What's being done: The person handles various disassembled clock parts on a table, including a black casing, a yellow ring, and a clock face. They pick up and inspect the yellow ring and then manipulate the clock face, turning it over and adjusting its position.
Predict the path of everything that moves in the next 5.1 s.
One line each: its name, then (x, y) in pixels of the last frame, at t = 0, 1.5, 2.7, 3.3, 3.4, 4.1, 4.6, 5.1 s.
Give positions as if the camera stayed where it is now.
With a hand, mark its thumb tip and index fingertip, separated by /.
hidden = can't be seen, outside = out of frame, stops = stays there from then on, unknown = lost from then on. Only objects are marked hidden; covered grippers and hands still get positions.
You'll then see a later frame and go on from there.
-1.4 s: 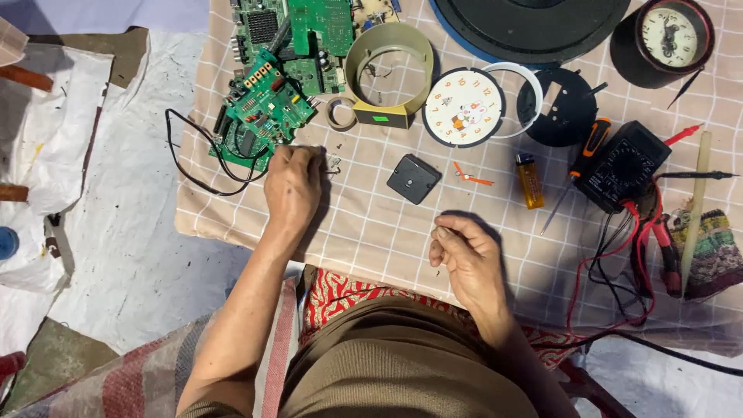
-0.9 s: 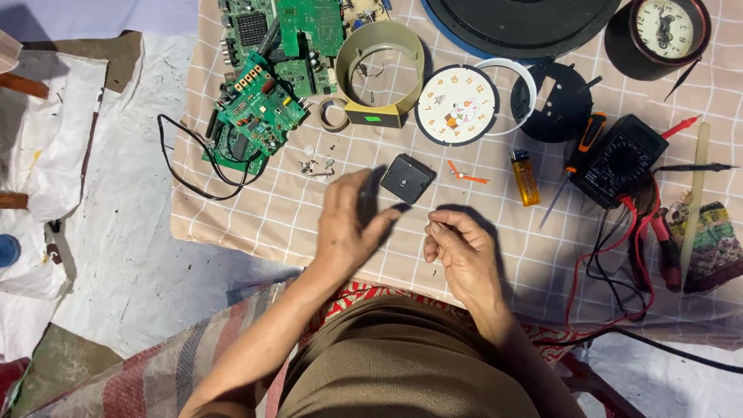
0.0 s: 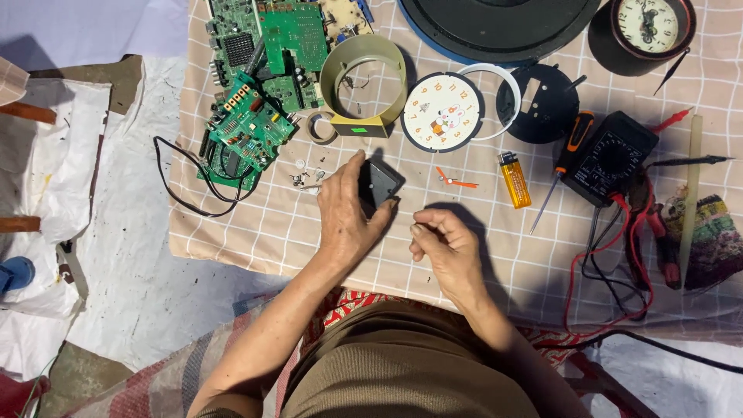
black square clock movement: (381, 182) (410, 200) stops
black round clock back cover: (539, 103) (544, 98) (528, 57) (479, 59) (477, 126) (436, 184) (424, 203) (432, 225)
thin white plastic ring: (486, 101) (486, 101) (483, 146) (458, 135) stops
white clock face with orange numbers: (442, 111) (442, 111) (467, 147) (453, 138) stops
left hand: (389, 207)/(359, 153) (544, 153)/(551, 125) (476, 47)/(477, 46) (413, 59)/(425, 56) (409, 108)/(428, 100) (413, 179)/(435, 154) (399, 204)/(413, 177) (410, 228)/(424, 199)
right hand: (415, 230)/(417, 218) (476, 248)/(478, 238) (501, 228)/(503, 215) (490, 220)/(486, 210) (502, 210)/(497, 197) (498, 213)/(494, 196) (517, 220)/(517, 209) (517, 226)/(519, 212)

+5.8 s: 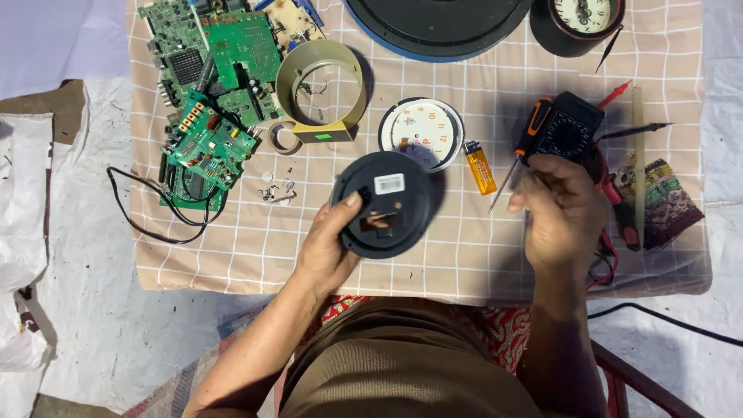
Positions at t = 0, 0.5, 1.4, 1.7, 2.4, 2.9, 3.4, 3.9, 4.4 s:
black round clock back cover: (382, 204) (510, 91) (490, 99) stops
olive-yellow ring clock casing: (320, 86) (320, 86) (320, 86) (320, 86) (320, 86) (320, 86) (321, 81) (426, 153) (449, 185)
left hand: (361, 196)/(373, 192) (508, 106)/(514, 85) (447, 236)/(455, 216) (396, 242)/(400, 236) (277, 196)/(278, 197) (309, 161)/(283, 133) (329, 136)/(324, 125) (396, 216)/(403, 206) (387, 224)/(372, 191)
right hand: (522, 178)/(531, 163) (513, 230)/(513, 213) (459, 226)/(464, 214) (414, 246)/(416, 235) (397, 256)/(395, 247) (401, 255)/(399, 248) (406, 257)/(403, 249) (473, 216)/(469, 183) (478, 221)/(477, 184)

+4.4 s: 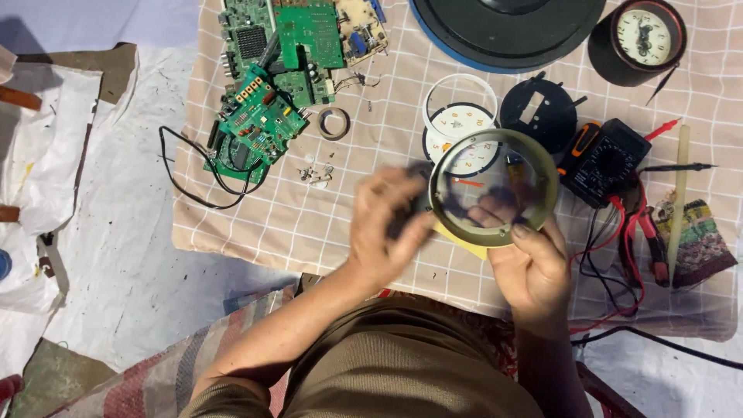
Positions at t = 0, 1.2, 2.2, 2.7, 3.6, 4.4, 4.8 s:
olive-yellow ring clock casing: (493, 189) (446, 208) (437, 230) (442, 230) (448, 225) (442, 212) (445, 205)
left hand: (429, 217)/(419, 182) (419, 211)/(414, 188) (361, 174)/(432, 182) (344, 165)/(413, 158) (373, 181)/(441, 180) (424, 217)/(406, 168) (424, 203)/(407, 155)
right hand: (516, 229)/(521, 193) (475, 251)/(473, 204) (476, 266)/(456, 214) (481, 265)/(464, 213) (478, 257)/(472, 208) (457, 255)/(483, 205) (454, 249)/(486, 203)

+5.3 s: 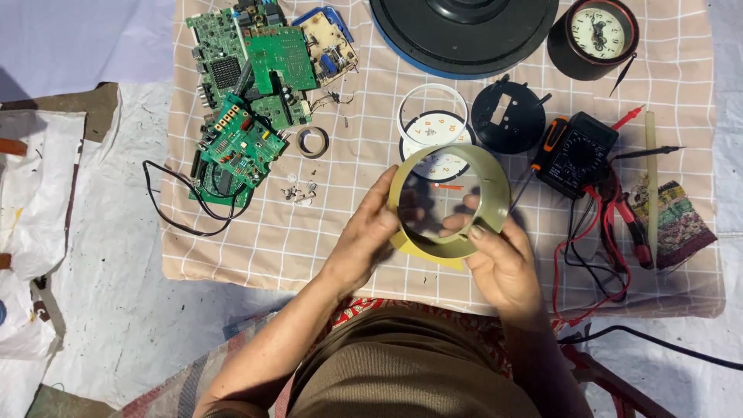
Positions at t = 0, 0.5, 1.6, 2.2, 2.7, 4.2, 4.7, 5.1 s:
olive-yellow ring clock casing: (449, 202) (431, 224) (437, 228) (438, 239) (426, 217) (389, 116) (385, 112) (383, 124)
left hand: (392, 211)/(395, 167) (349, 186)/(433, 176) (372, 195)/(448, 185) (384, 208)/(455, 199) (351, 186)/(433, 172) (311, 108)/(398, 81) (310, 105)/(394, 78) (306, 107)/(389, 82)
right hand: (474, 234)/(468, 199) (459, 243)/(452, 217) (478, 245)/(503, 216) (439, 238)/(484, 176) (474, 211)/(500, 163) (348, 205)/(348, 148) (368, 168)/(353, 150) (370, 186)/(360, 170)

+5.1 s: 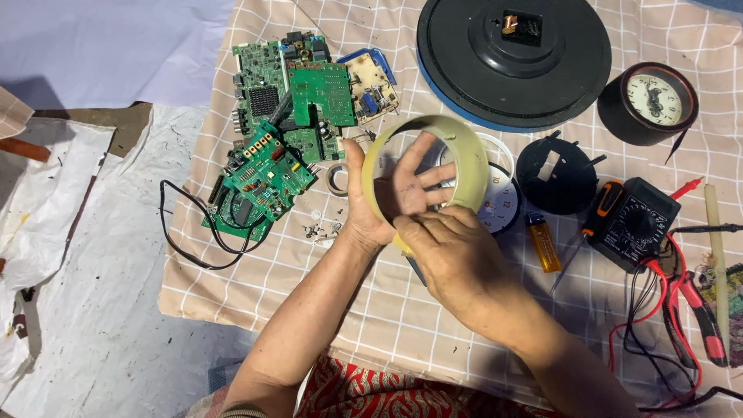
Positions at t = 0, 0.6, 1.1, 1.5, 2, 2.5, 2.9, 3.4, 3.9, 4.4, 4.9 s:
olive-yellow ring clock casing: (425, 174) (421, 176) (439, 210) (453, 198) (480, 173) (458, 177) (457, 180) (456, 176) (456, 172) (453, 162) (454, 161)
left hand: (343, 148)/(434, 131) (351, 143)/(430, 133) (376, 152)/(464, 149) (375, 149)/(462, 157) (445, 186)/(446, 156) (436, 182)/(426, 151) (430, 175)/(416, 152) (427, 173)/(413, 146) (435, 181)/(414, 140) (436, 177)/(419, 149) (434, 172)/(411, 135)
right hand: (405, 240)/(396, 222) (409, 257)/(405, 217) (479, 186)/(488, 121) (476, 175)/(472, 142) (500, 159)/(509, 126) (479, 166)/(488, 132) (481, 176)/(483, 140) (484, 178)/(488, 138) (475, 175)/(488, 131) (496, 148)/(487, 121) (471, 176)/(487, 132)

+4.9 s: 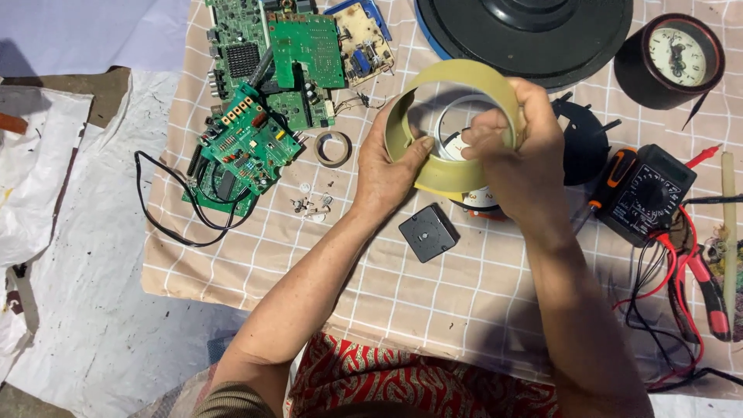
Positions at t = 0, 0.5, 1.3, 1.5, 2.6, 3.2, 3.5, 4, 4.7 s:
olive-yellow ring clock casing: (452, 127) (450, 126) (453, 126) (456, 125) (456, 131) (451, 142) (434, 150) (415, 125) (414, 130)
left hand: (430, 140)/(405, 97) (427, 143)/(400, 89) (420, 142)/(404, 86) (421, 141)/(405, 86) (413, 117)/(408, 97) (370, 102)/(447, 104) (353, 100)/(443, 104) (334, 96)/(417, 92) (341, 96)/(420, 92)
right hand: (471, 143)/(490, 92) (476, 133)/(491, 91) (481, 139)/(493, 96) (479, 138)/(495, 95) (503, 125)/(537, 77) (503, 124)/(491, 116) (496, 123)/(466, 123) (485, 173)/(470, 136) (385, 195)/(408, 173)

